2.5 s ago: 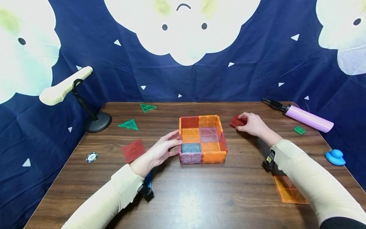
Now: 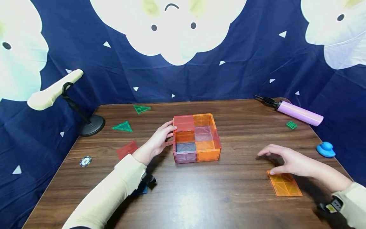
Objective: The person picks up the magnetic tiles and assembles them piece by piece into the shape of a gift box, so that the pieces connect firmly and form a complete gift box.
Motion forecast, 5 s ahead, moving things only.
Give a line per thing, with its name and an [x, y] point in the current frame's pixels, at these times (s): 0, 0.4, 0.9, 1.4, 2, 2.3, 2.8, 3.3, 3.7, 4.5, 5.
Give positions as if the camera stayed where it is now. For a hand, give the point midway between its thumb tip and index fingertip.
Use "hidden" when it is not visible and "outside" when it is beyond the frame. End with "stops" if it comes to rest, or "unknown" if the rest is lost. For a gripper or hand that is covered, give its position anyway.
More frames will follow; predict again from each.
orange square magnetic tile: [285, 184] [270, 172] [258, 162] [245, 144] [212, 121] [204, 121] stops
red square magnetic tile: [127, 150] [127, 150] [127, 150] [127, 150] [127, 150] [127, 150] [127, 150] [129, 156] [131, 150] [156, 140] [183, 141]
left hand: [170, 124] [171, 124] [170, 124] [170, 123] [170, 124] [170, 123] [168, 125] [136, 138] [127, 154] [156, 143] [182, 146]
right hand: [258, 164] [255, 158] [250, 163] [238, 146] [205, 123] [197, 123] [197, 122] [203, 121] [204, 121] stops

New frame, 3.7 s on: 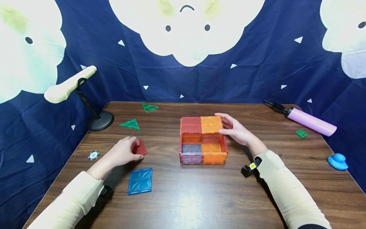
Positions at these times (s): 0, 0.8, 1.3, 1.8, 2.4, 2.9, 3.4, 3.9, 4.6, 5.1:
red square magnetic tile: [139, 148] [166, 139] [193, 143] stops
blue square magnetic tile: [140, 181] [140, 181] [140, 181] [140, 181] [142, 181] [157, 166] [161, 149] [210, 139] [221, 140] [220, 133]
left hand: [135, 151] [164, 143] [190, 147] [186, 146] [149, 170] [153, 165] [157, 151] [205, 146] [215, 145] [185, 120]

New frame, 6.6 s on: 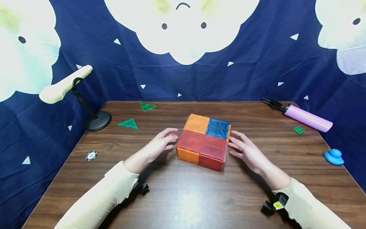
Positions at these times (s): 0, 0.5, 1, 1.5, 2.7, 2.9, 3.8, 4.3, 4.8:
green triangular magnetic tile: [129, 123] [129, 123] [126, 122] [143, 128] [164, 132] [171, 125] [199, 129] stops
left hand: [172, 134] [180, 143] [139, 126] [138, 135] [154, 130] [160, 124] [191, 127] [172, 110] [147, 111]

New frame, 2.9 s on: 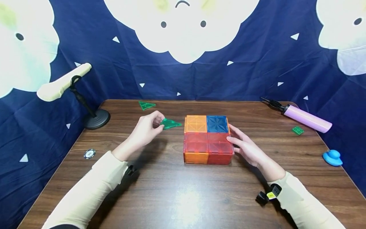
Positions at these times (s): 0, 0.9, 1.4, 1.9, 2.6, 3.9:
green triangular magnetic tile: [170, 124] [197, 128] stops
green triangular magnetic tile: [146, 105] [146, 105] [146, 105] [147, 105] [164, 120] [173, 115]
left hand: [159, 123] [189, 126] [170, 109] [146, 110] [158, 123] [165, 113]

